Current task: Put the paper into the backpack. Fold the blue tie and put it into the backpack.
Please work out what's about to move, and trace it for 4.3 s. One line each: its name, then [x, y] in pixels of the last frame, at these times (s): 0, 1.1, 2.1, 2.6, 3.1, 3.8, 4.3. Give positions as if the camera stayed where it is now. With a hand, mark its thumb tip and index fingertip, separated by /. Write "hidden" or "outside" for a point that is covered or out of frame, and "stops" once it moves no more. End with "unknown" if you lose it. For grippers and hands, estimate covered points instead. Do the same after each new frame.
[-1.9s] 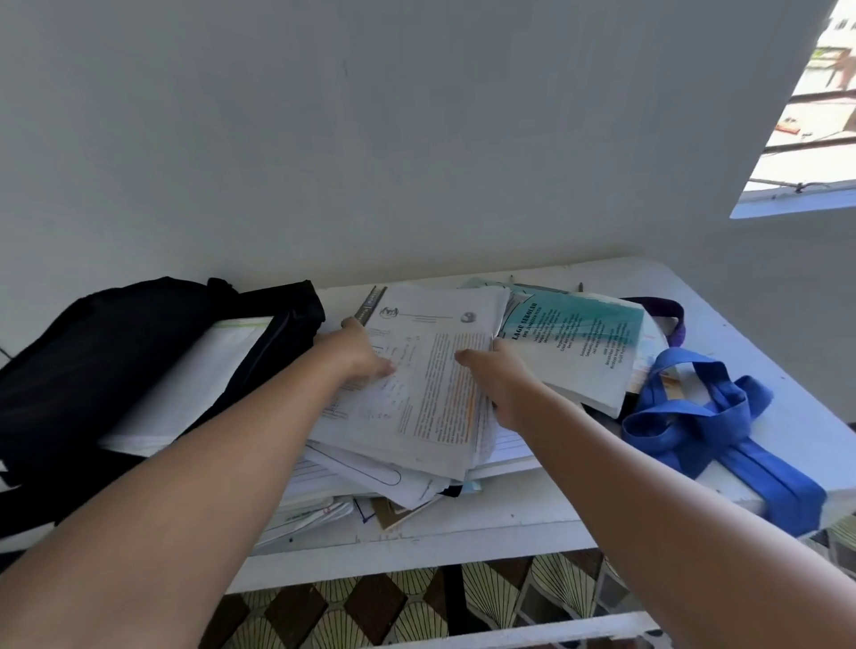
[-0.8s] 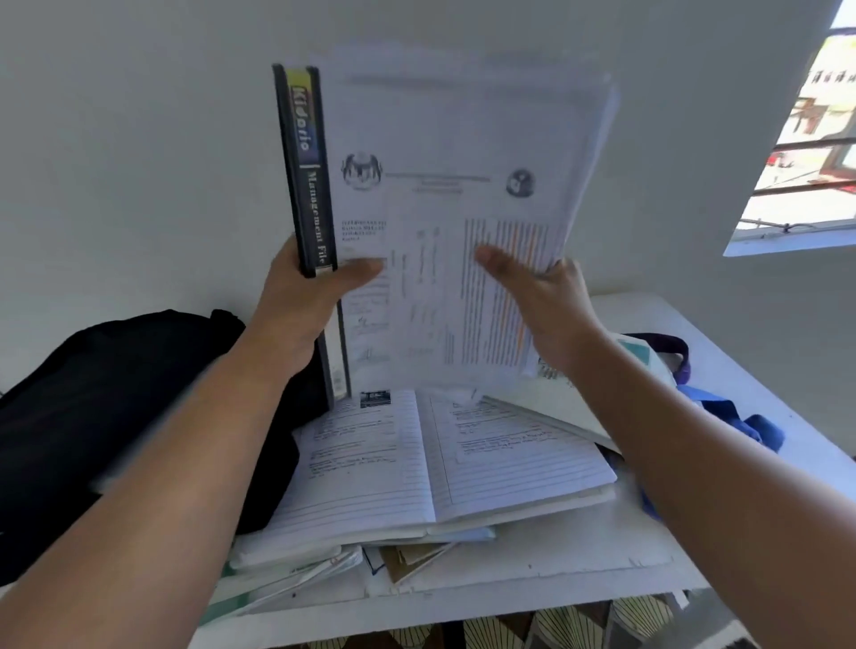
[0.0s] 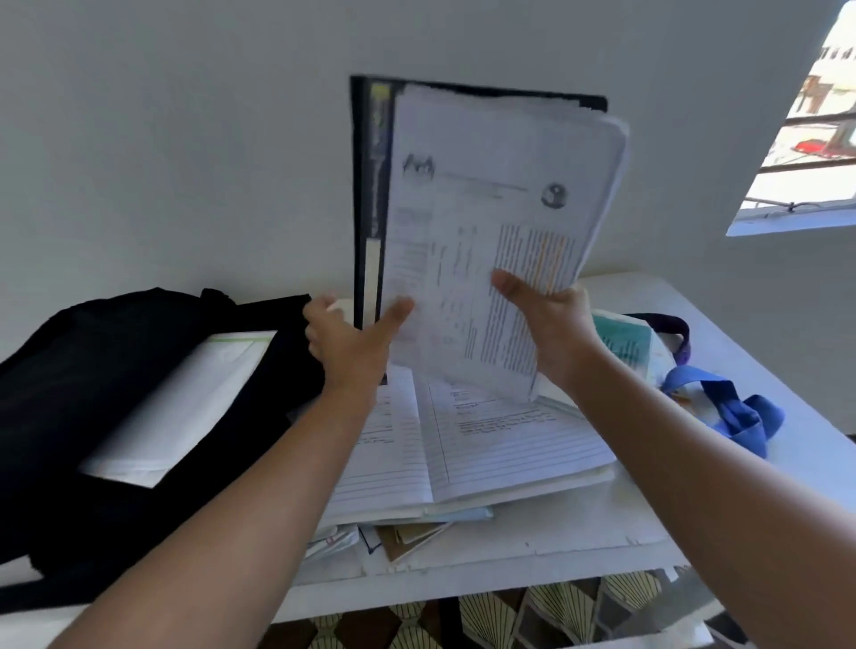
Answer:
clear file of papers with black spine: [479, 241] [397, 313] [234, 396] [215, 413] [197, 429] [173, 408] [173, 408]
blue tie: [733, 408] [733, 408] [733, 408] [733, 408] [733, 408] [733, 408] [778, 455]
black backpack: [120, 408] [120, 408] [88, 393] [120, 391] [93, 396] [109, 392] [109, 392]
left hand: [418, 298]/[348, 300] [322, 272]/[279, 246] [77, 414]/[109, 400] [37, 361]/[85, 355] [177, 313]/[202, 309] [636, 396]/[625, 383] [634, 399]/[621, 386]
right hand: [492, 277]/[504, 271] [475, 328]/[461, 321] [275, 376]/[276, 377] unknown

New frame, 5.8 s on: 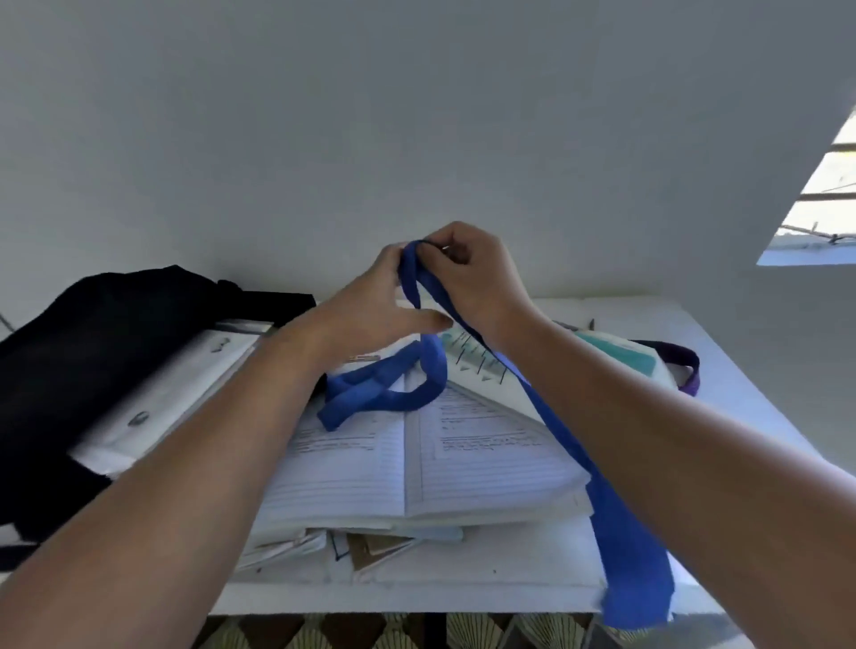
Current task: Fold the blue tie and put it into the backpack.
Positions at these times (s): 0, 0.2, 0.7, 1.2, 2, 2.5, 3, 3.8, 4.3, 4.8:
blue tie: [461, 328] [441, 311] [435, 361] [442, 401] [412, 378] [403, 392] [400, 396] [417, 372] [426, 348] [427, 344]
left hand: [447, 324]/[424, 263] [372, 251]/[383, 236] [397, 350]/[394, 355] [377, 369]/[371, 369] [372, 374]/[373, 370] [387, 382]/[373, 349] [371, 428]/[327, 427] [388, 307]/[412, 309] [440, 291]/[442, 290] [436, 279]/[435, 279]
right hand: [422, 249]/[418, 258] [405, 223]/[407, 225] [475, 276]/[455, 252] [477, 344]/[488, 320] [479, 325]/[472, 310] [441, 387]/[438, 378] [445, 374]/[437, 374] [448, 378]/[447, 386] [437, 287]/[433, 285] [439, 286]/[432, 285]

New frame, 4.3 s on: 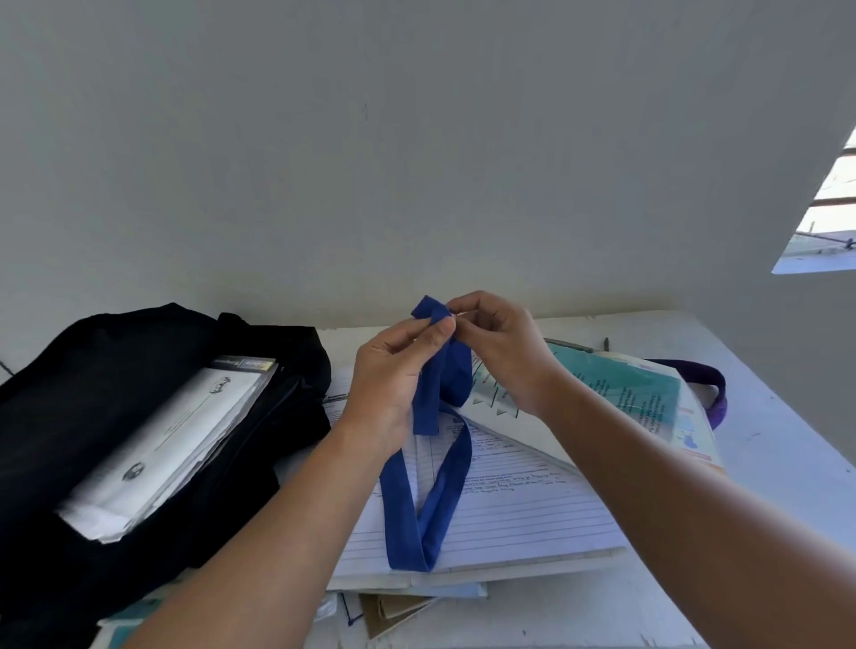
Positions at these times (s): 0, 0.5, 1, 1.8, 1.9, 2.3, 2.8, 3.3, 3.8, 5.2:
blue tie: [439, 388] [440, 384] [439, 378] [437, 376] [429, 360] [412, 361] [450, 382] [458, 387] [460, 414] [418, 409]
left hand: [451, 325]/[452, 323] [446, 311]/[444, 311] [448, 314]/[409, 293] [448, 299]/[462, 298] [428, 272]/[449, 275] [290, 269]/[292, 270] [378, 353]/[397, 343] [394, 353]/[455, 370] [435, 316]/[457, 309] [363, 315]/[381, 309]
right hand: [447, 319]/[443, 317] [449, 319]/[441, 317] [447, 326]/[463, 299] [429, 335]/[428, 322] [419, 348]/[421, 333] [423, 387]/[428, 398] [444, 352]/[441, 360] [425, 358]/[420, 365] [420, 364]/[426, 373] [488, 445]/[490, 349]

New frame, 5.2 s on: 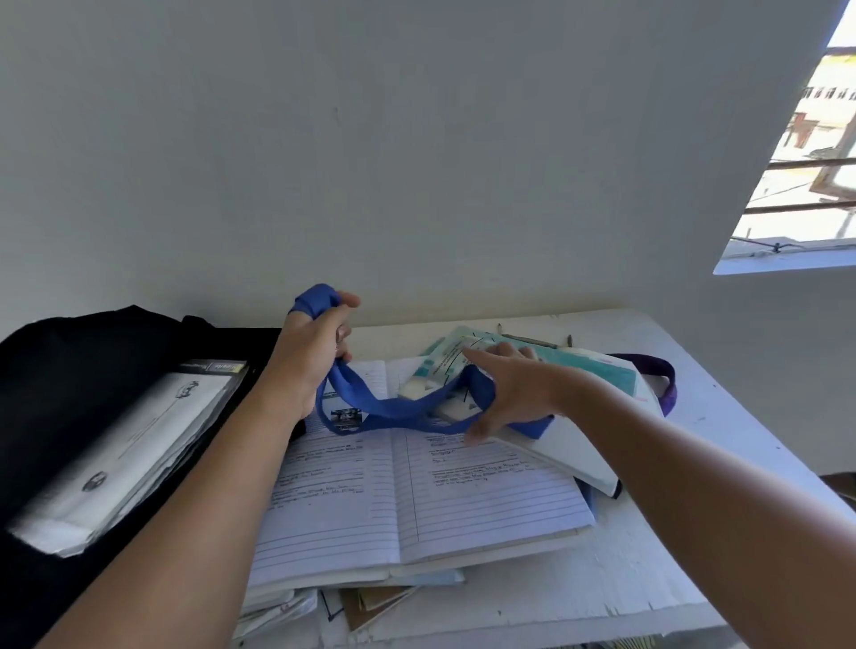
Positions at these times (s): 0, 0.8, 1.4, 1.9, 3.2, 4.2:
blue tie: [395, 405] [411, 419] [448, 315] [422, 303] [456, 346] [461, 349]
left hand: [338, 314]/[356, 308] [413, 355]/[430, 365] [423, 373]/[431, 370] [363, 249]/[372, 237] [456, 239]/[463, 227] [419, 230]/[431, 201]
right hand: [462, 438]/[462, 346] [393, 318]/[399, 349] [487, 267]/[491, 247] [479, 373]/[473, 346] [470, 264]/[468, 275] [455, 247]/[455, 261]

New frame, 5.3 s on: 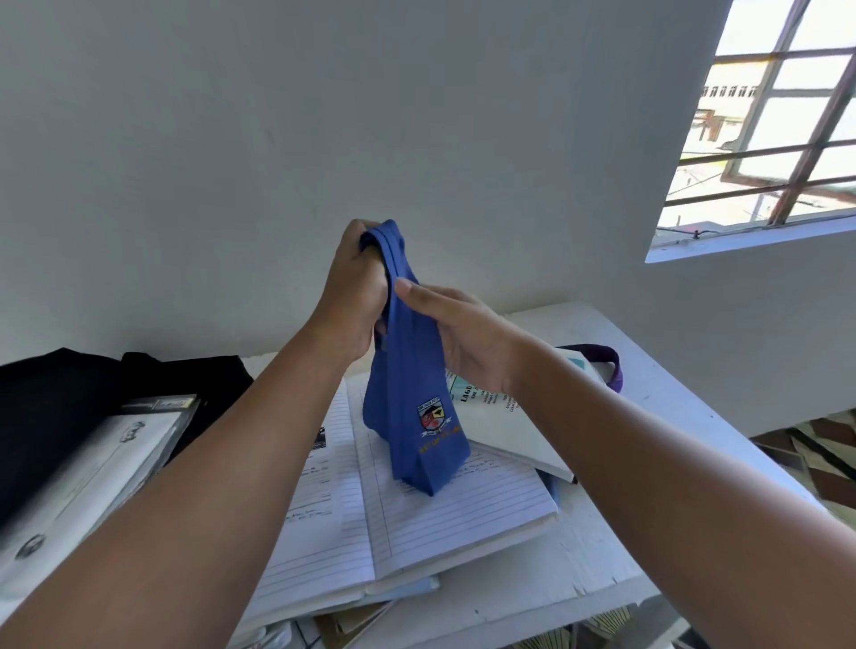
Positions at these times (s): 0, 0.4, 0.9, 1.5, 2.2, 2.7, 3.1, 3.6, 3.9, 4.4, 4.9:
blue tie: [412, 368] [436, 294] [431, 311] [418, 380] [399, 319] [388, 324] [407, 335] [423, 337] [379, 329] [371, 305] [399, 341]
left hand: [391, 248]/[389, 248] [363, 265]/[383, 243] [408, 300]/[412, 263] [403, 340]/[419, 341] [373, 266]/[376, 270] [378, 340]/[351, 323] [404, 326]/[415, 312] [439, 371]/[445, 362] [359, 317]/[364, 312] [339, 277]/[363, 253] [359, 300]/[387, 263]
right hand: [395, 289]/[379, 309] [439, 246]/[436, 270] [421, 257]/[425, 277] [404, 253]/[399, 269] [395, 271]/[406, 278] [416, 247]/[413, 257] [388, 231]/[386, 237] [421, 213]/[421, 228] [453, 256]/[449, 263] [454, 297]/[452, 295] [393, 322]/[394, 325]

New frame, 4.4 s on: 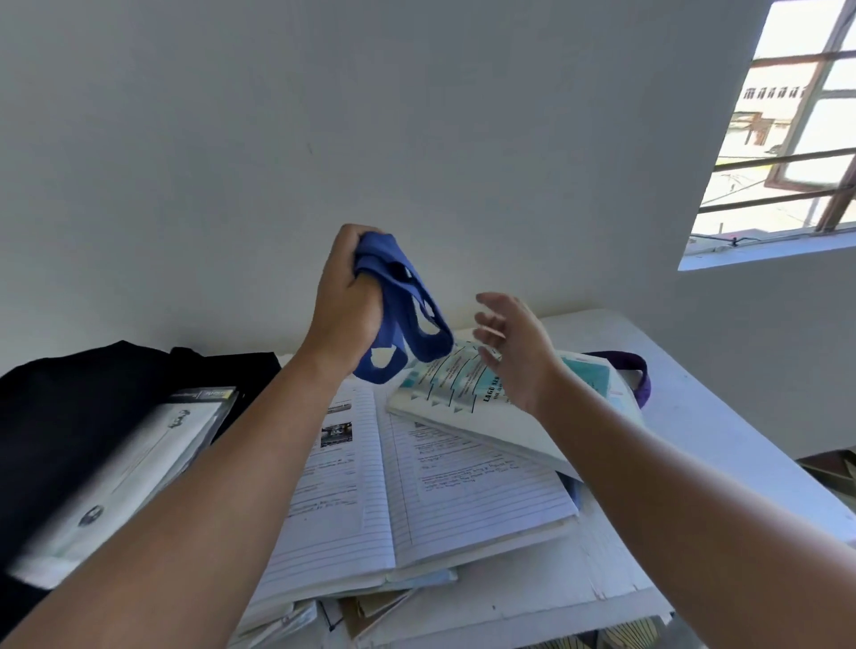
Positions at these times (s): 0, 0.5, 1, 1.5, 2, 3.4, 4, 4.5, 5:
blue tie: [399, 305] [424, 340] [413, 349] [407, 360] [322, 378] outside outside outside outside
black backpack: [87, 428] [87, 428] [87, 428] [87, 428] [87, 428] outside [50, 483] outside [23, 507]
left hand: [369, 278]/[392, 256] [387, 300]/[414, 265] [412, 296]/[446, 274] [413, 320]/[418, 328] [324, 336]/[328, 341] outside outside outside outside
right hand: [478, 300]/[476, 298] [419, 321]/[420, 324] [405, 348]/[398, 332] [391, 352]/[387, 347] [362, 340]/[361, 336] outside [90, 486]/[154, 497] outside outside

